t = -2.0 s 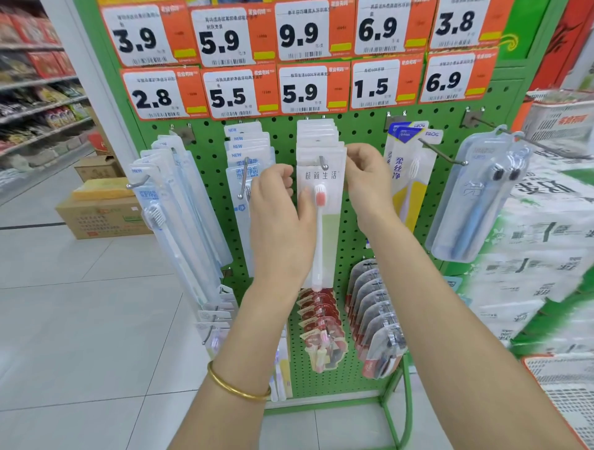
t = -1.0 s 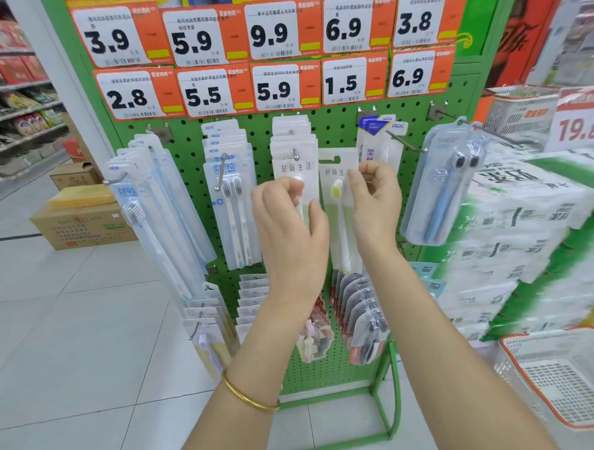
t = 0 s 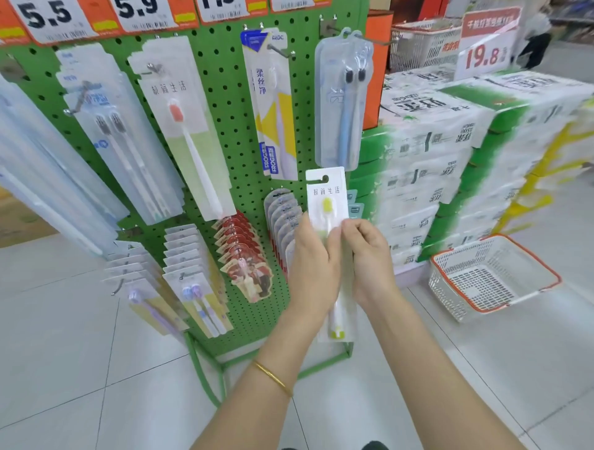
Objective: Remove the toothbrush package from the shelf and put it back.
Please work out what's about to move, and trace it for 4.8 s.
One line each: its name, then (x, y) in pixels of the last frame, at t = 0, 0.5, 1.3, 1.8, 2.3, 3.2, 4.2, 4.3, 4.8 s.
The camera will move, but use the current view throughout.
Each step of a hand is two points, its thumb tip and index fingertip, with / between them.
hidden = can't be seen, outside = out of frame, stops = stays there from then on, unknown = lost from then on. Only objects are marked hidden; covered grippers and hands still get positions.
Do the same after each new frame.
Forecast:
yellow-green toothbrush package: (334, 255) (355, 233) (329, 238) (306, 250) (273, 236) (187, 157) (190, 140) stops
left hand: (340, 224)/(321, 212) (358, 292)/(331, 239) (330, 261)/(334, 271) (287, 178)/(290, 180) (259, 150)/(265, 155) (157, 107)/(153, 101) (167, 101)/(121, 59) (167, 101)/(119, 56) (169, 101)/(116, 53)
right hand: (341, 223)/(339, 232) (366, 217)/(363, 223) (334, 230)/(332, 225) (311, 240)/(308, 233) (272, 226)/(251, 229) (162, 160)/(212, 158) (206, 68)/(198, 60) (196, 63)/(190, 57) (196, 53)/(190, 48)

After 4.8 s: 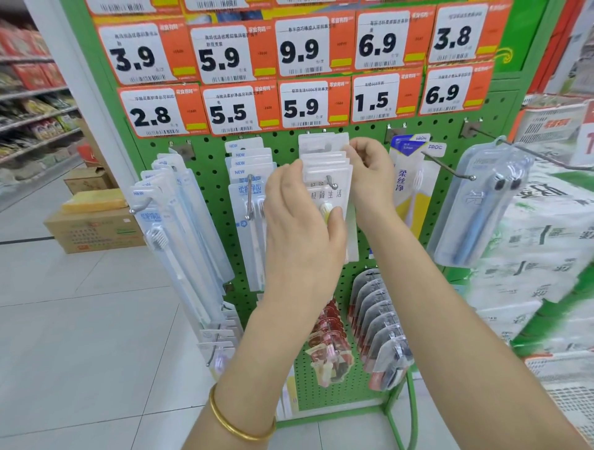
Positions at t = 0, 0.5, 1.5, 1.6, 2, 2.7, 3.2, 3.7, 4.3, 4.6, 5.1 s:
pink toothbrush package: (352, 204) (363, 218) (443, 380) (439, 379) (448, 363) (480, 348) (470, 351) (450, 369) (412, 364) (372, 286) (342, 258)
left hand: (329, 206)/(294, 160) (329, 218)/(310, 169) (453, 331)/(441, 318) (445, 325)/(434, 316) (468, 351)/(429, 309) outside/(478, 352) outside/(466, 370) (467, 349)/(466, 354) (417, 284)/(435, 285) (352, 223)/(359, 221) (326, 209)/(325, 204)
right hand: (345, 151)/(343, 148) (373, 175)/(371, 174) (473, 325)/(466, 327) (465, 345)/(464, 361) (463, 348)/(471, 363) (505, 338)/(506, 350) (485, 357)/(497, 356) (468, 377)/(465, 366) (441, 393)/(388, 342) (352, 297)/(382, 269) (308, 260)/(362, 256)

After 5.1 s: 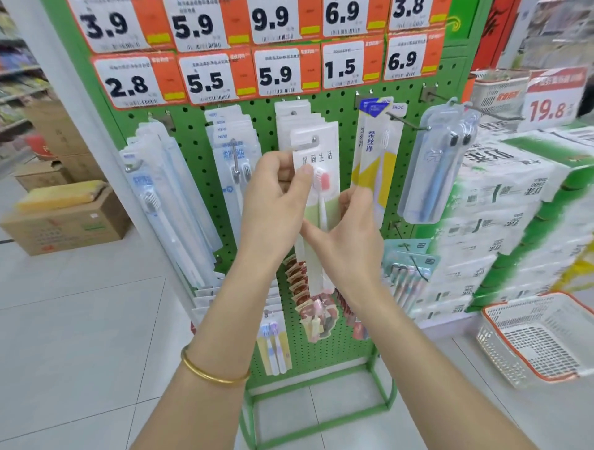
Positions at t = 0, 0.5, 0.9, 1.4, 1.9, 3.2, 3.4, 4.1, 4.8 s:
pink toothbrush package: (322, 210) (311, 206) (310, 200) stops
blue toothbrush package: hidden hidden hidden hidden (328, 153) (444, 321) (439, 309) (450, 306) (443, 308)
left hand: (307, 160)/(305, 156) (293, 156)/(292, 157) (292, 149)/(296, 155) (296, 148)/(283, 136) (289, 154)/(274, 125) (433, 262)/(425, 271) (450, 280)/(419, 260) (456, 383)/(419, 293) (444, 317)/(440, 325)
right hand: (293, 211)/(340, 204) (296, 202)/(327, 197) (328, 133)/(319, 123) (308, 123)/(305, 117) (331, 124)/(327, 118) (443, 291)/(442, 302) (442, 287)/(449, 297) (454, 287)/(458, 293) (447, 296)/(446, 286)

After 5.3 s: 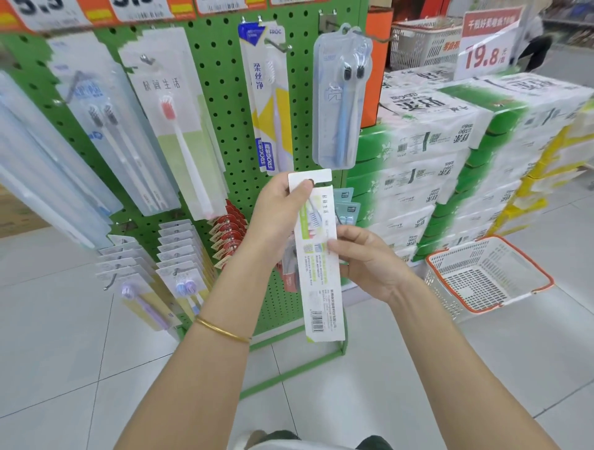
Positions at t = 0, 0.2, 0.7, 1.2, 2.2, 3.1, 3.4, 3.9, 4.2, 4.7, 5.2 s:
blue toothbrush package: (318, 255) (304, 241) (215, 160) (202, 158) (185, 146) stops
blue toothbrush package: hidden hidden hidden hidden hidden (219, 120) (216, 104) (211, 76) (236, 127) (308, 232) (349, 272)
left hand: (306, 182)/(312, 183) (283, 166)/(293, 162) (131, 87)/(151, 85) (144, 97)/(125, 68) (125, 91)/(119, 28) (143, 84)/(130, 23) (150, 89)/(135, 28) (160, 108)/(161, 50) (185, 133)/(205, 97) (317, 192)/(309, 179) (344, 218)/(333, 218)
right hand: (322, 245)/(321, 238) (298, 234)/(277, 228) (161, 154)/(196, 137) (151, 143)/(199, 149) (210, 57)/(204, 46) (190, 46)/(182, 39) (193, 46)/(187, 41) (218, 64)/(210, 59) (252, 95)/(243, 87) (328, 170)/(323, 166) (355, 252)/(352, 262)

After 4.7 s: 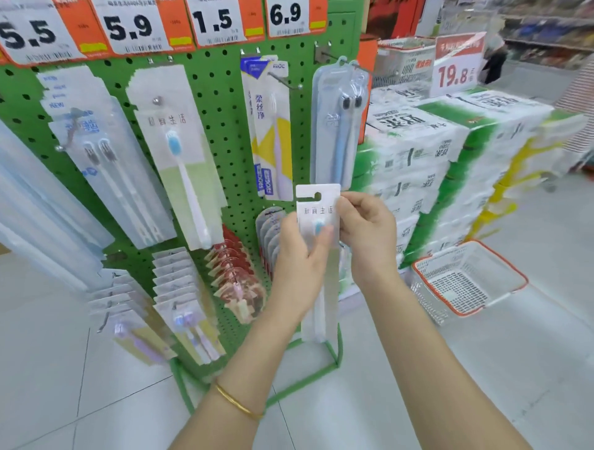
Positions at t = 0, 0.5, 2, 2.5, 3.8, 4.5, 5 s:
blue toothbrush package: (320, 264) (358, 298) (363, 274) (356, 291) (194, 190) (198, 182) (192, 175)
left hand: (328, 223)/(318, 210) (352, 245)/(339, 244) (370, 270)/(373, 271) (340, 227)/(344, 227) (152, 137)/(155, 130) (169, 162)/(154, 129) (181, 178)/(153, 132)
right hand: (337, 200)/(332, 197) (364, 278)/(362, 288) (373, 274)/(369, 262) (367, 293)/(360, 282) (167, 206)/(216, 193) (181, 196)/(215, 192) (199, 184)/(208, 178)

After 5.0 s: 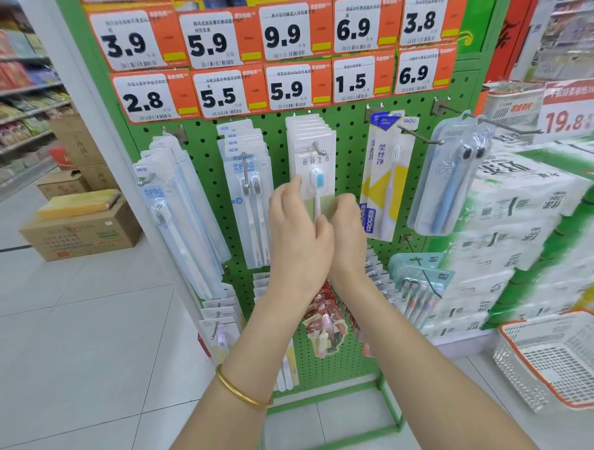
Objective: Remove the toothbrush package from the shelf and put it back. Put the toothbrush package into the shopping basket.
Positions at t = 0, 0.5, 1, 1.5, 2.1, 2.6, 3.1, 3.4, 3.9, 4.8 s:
yellow, white and blue FROG toothbrush package: (385, 179) (385, 179) (385, 179) (394, 185) (419, 207) (429, 214) (432, 218) (431, 220) (440, 276) (475, 353)
left hand: (317, 214)/(300, 173) (326, 226)/(329, 190) (380, 219)/(390, 197) (385, 212)/(392, 189) (401, 198)/(394, 177) (411, 192)/(405, 177) (418, 195)/(408, 178) (422, 194)/(418, 180) (425, 246)/(417, 232) (458, 290)/(469, 314)
right hand: (322, 218)/(331, 214) (330, 226)/(346, 211) (402, 185)/(412, 174) (408, 180)/(403, 182) (433, 199)/(426, 200) (443, 201)/(431, 206) (442, 203)/(449, 212) (436, 205)/(446, 211) (450, 262)/(451, 270) (492, 362)/(502, 377)

